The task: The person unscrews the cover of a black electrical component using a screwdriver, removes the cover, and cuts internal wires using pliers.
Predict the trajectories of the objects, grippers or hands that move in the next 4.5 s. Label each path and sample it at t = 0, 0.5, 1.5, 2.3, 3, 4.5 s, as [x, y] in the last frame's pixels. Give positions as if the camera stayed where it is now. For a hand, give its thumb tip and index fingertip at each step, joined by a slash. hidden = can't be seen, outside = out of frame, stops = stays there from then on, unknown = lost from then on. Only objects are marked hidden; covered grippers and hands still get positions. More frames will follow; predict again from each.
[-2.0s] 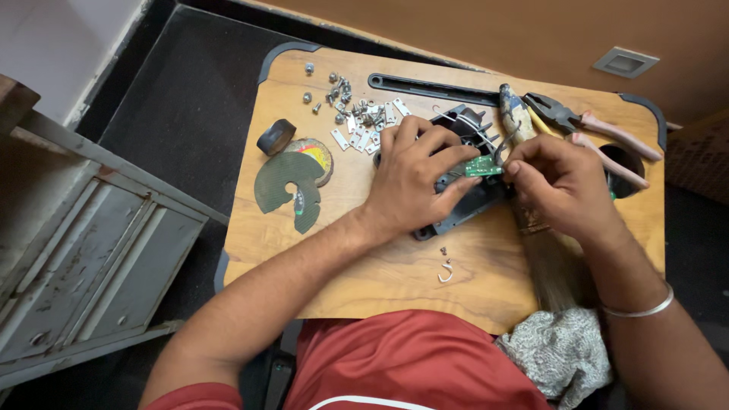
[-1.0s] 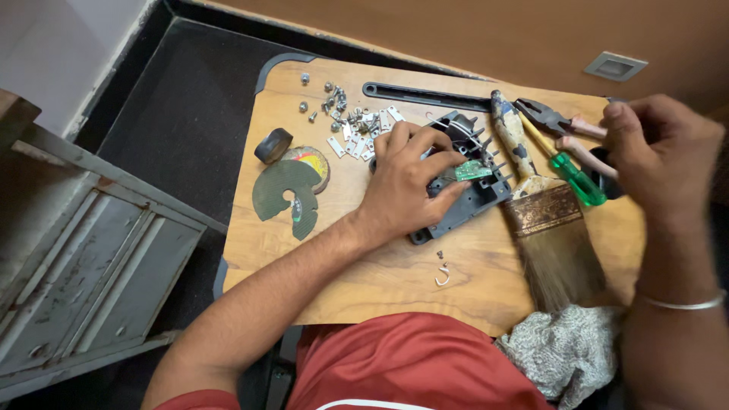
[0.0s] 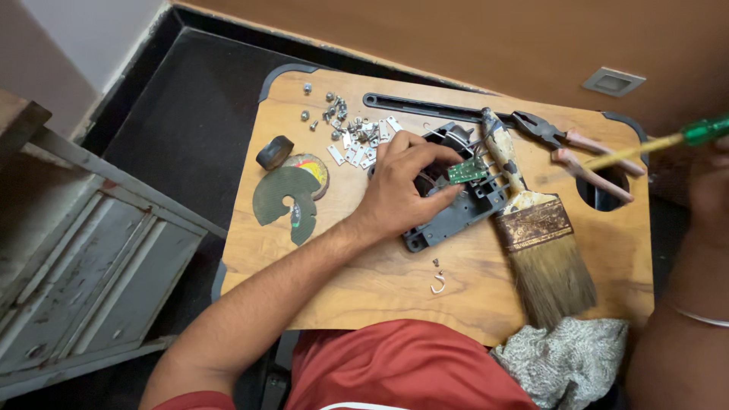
black electrical component housing: [453, 196] [465, 184] [447, 200] [447, 200] [447, 200] [460, 196]
small green circuit board with wires: [466, 171] [472, 207] [472, 207] [472, 207] [472, 207] hidden
green-handled screwdriver with yellow shaft: [672, 139] [612, 138] [617, 118] [509, 132] [511, 137] [644, 151]
left hand: [456, 194]/[457, 162] [496, 214]/[507, 152] [480, 93]/[461, 119] [395, 70]/[427, 86] [424, 89]/[432, 106] [494, 209]/[484, 167]
right hand: outside/[700, 117] [717, 100]/[681, 106] [645, 125]/[659, 125] [541, 160]/[552, 140] [568, 139]/[550, 140] [577, 166]/[564, 163]

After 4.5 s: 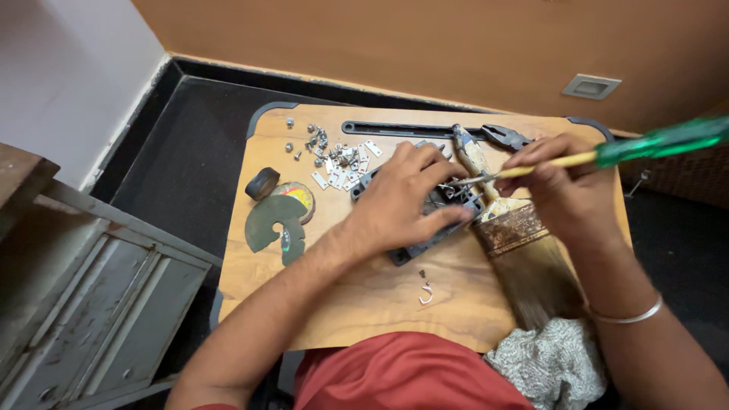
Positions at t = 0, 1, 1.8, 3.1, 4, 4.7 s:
small green circuit board with wires: hidden [450, 185] [457, 172] [454, 178] [459, 166] [453, 168]
green-handled screwdriver with yellow shaft: [592, 156] [629, 151] [611, 188] [490, 167] [525, 162] [509, 151]
left hand: [466, 218]/[455, 179] [432, 179]/[431, 182] [450, 187]/[438, 183] [457, 172]/[456, 158] [451, 172]/[450, 155] [456, 186]/[453, 167]
right hand: [538, 173]/[527, 171] [609, 147]/[591, 150] [578, 183]/[577, 180] [466, 182]/[471, 176] [491, 181]/[503, 167] [494, 175]/[495, 161]

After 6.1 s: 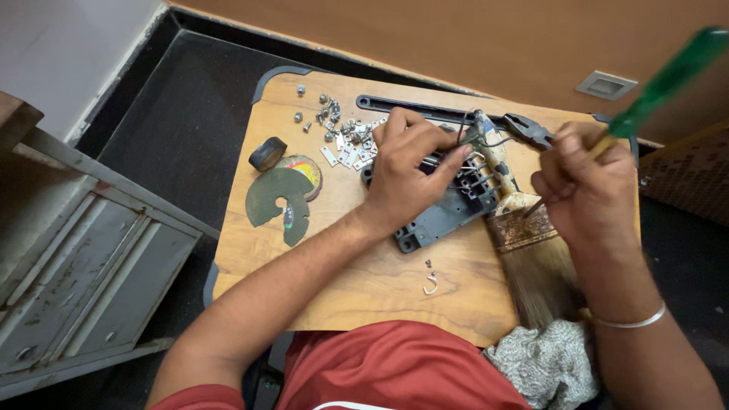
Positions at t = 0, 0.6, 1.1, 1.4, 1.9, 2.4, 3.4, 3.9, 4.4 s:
small green circuit board with wires: [469, 138] [461, 131] [453, 122] [456, 129] [461, 135] [461, 131] [479, 147] stops
green-handled screwdriver with yellow shaft: [609, 137] [587, 198] [554, 204] [553, 195] [591, 201] [587, 200] [530, 192] [511, 205] [534, 196]
left hand: [468, 154]/[457, 144] [457, 141]/[445, 134] [449, 135]/[437, 136] [447, 135]/[443, 132] [453, 136]/[444, 132] [458, 141]/[448, 138] [470, 160]/[467, 144] [471, 162]/[468, 148] [470, 162]/[466, 152]
right hand: [560, 149]/[556, 153] [556, 188]/[544, 160] [520, 178]/[525, 176] [515, 176]/[513, 161] [557, 182]/[546, 169] [547, 175]/[539, 167] [496, 164]/[502, 156] [493, 165]/[499, 164] [503, 159]/[514, 152]

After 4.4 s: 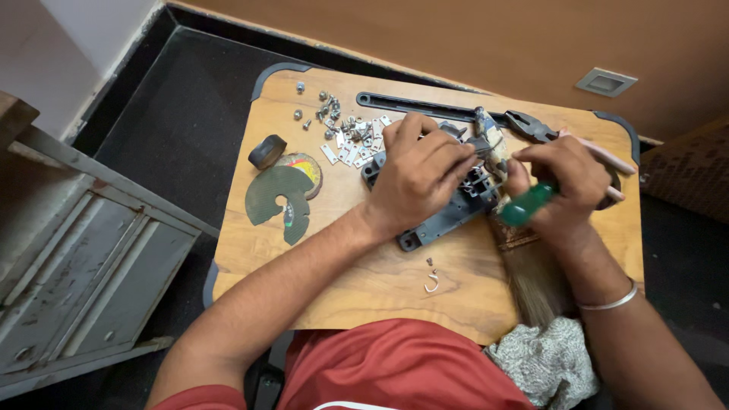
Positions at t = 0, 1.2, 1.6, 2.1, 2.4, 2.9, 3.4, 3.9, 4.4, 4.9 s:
small green circuit board with wires: [478, 147] [470, 138] [465, 133] [457, 125] [450, 122] [450, 121] [455, 121] [461, 134] [459, 136] [455, 138]
green-handled screwdriver with yellow shaft: [538, 196] [639, 150] [643, 150] [579, 178] [576, 182] [565, 187] [574, 199] [598, 169] [508, 163] [497, 183]
left hand: [474, 161]/[469, 152] [466, 150]/[459, 133] [454, 137]/[448, 132] [452, 132]/[443, 133] [448, 132]/[437, 135] [449, 134]/[437, 135] [447, 132]/[439, 134] [450, 140]/[445, 140] [445, 140]/[441, 141] [444, 138]/[441, 138]
right hand: [507, 158]/[518, 151] [659, 131]/[619, 153] [628, 151]/[626, 144] [535, 160]/[532, 143] [534, 159]/[542, 162] [527, 154]/[538, 158] [540, 160]/[553, 175] [573, 121]/[576, 141] [498, 131]/[478, 123] [482, 146]/[483, 145]

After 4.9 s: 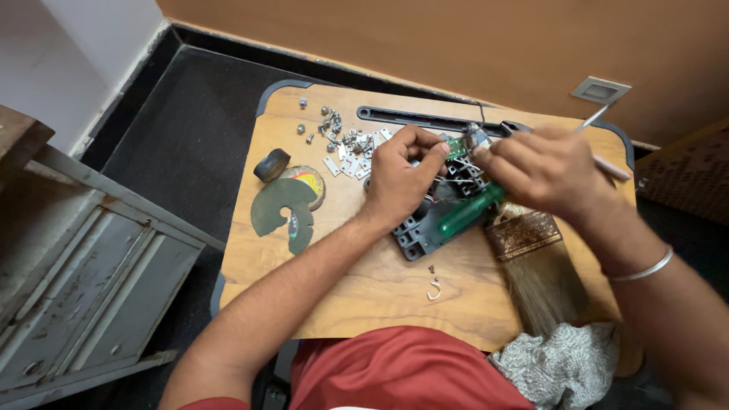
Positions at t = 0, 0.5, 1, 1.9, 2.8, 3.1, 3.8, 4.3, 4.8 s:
green-handled screwdriver with yellow shaft: [497, 191] [516, 147] [550, 107] [509, 149] [524, 176] [522, 183] stops
pliers with pink handles: [551, 139] [551, 139] [551, 139] [551, 139] [551, 139] [544, 150] [554, 138] [529, 143] [529, 147]
right hand: [482, 156]/[483, 155] [484, 128]/[495, 128] [505, 106]/[513, 112] [499, 135]/[503, 133] [526, 187]/[540, 177] [554, 181]/[576, 151] [576, 152]/[571, 122] [554, 153]/[552, 125] [556, 155]/[571, 138]

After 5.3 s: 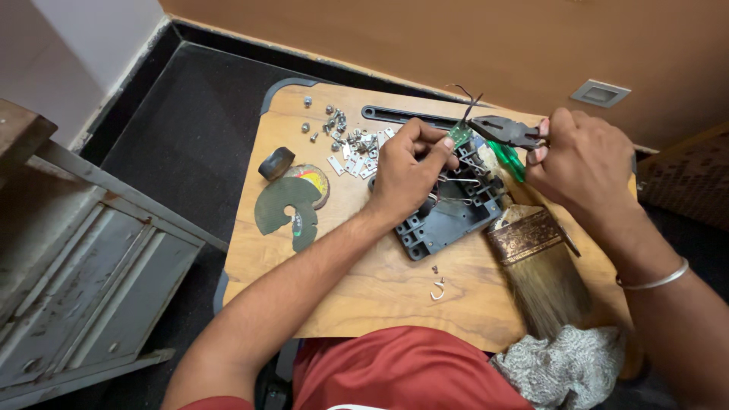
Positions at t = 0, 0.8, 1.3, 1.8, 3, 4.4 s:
pliers with pink handles: [531, 137] [584, 131] [586, 133] [573, 136] [519, 124] [511, 149]
right hand: [542, 145]/[554, 138] [589, 144]/[607, 125] [608, 136]/[614, 123] [584, 150]/[590, 124] [562, 108]/[578, 109] [521, 174]/[528, 176]

